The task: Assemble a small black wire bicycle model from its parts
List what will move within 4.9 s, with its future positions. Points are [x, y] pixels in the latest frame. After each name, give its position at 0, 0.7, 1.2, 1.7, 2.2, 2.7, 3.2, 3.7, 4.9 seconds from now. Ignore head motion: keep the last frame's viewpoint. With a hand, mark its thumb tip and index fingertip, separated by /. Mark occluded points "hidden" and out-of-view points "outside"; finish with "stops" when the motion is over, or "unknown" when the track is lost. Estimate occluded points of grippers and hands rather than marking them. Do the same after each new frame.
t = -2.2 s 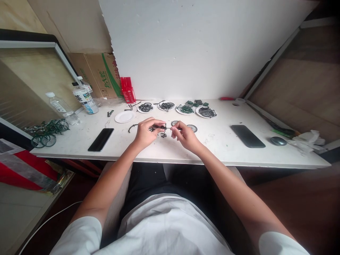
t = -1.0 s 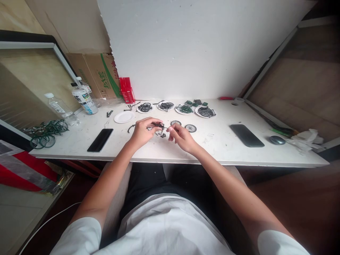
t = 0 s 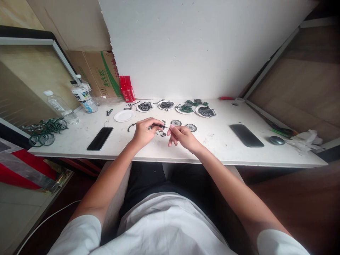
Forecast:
right hand: [170, 124]/[168, 136] [169, 131]/[167, 136] [169, 128]/[168, 138] [168, 129]/[167, 135] [168, 133]/[168, 135] [167, 129]/[168, 139] [166, 129]/[167, 135] [168, 133]/[167, 137] [169, 131]/[168, 133]

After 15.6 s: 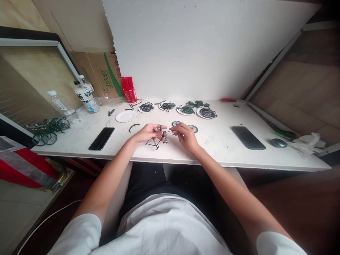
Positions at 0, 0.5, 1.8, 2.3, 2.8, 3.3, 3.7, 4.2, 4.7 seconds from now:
right hand: [178, 130]/[170, 131] [175, 131]/[169, 132] [176, 133]/[167, 133] [176, 135]/[168, 136] [177, 136]/[170, 136] [175, 136]/[171, 139] [172, 135]/[169, 137] [169, 136]/[169, 131] [169, 135]/[168, 136]

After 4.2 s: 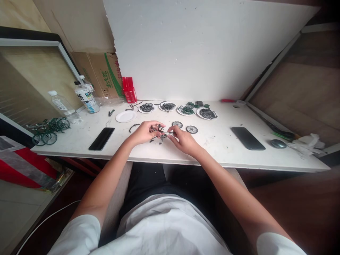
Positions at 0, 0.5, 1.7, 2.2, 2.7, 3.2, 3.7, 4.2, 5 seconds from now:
right hand: [169, 136]/[169, 132] [169, 135]/[168, 137] [169, 136]/[171, 138] [169, 136]/[171, 138] [169, 135]/[174, 139] stops

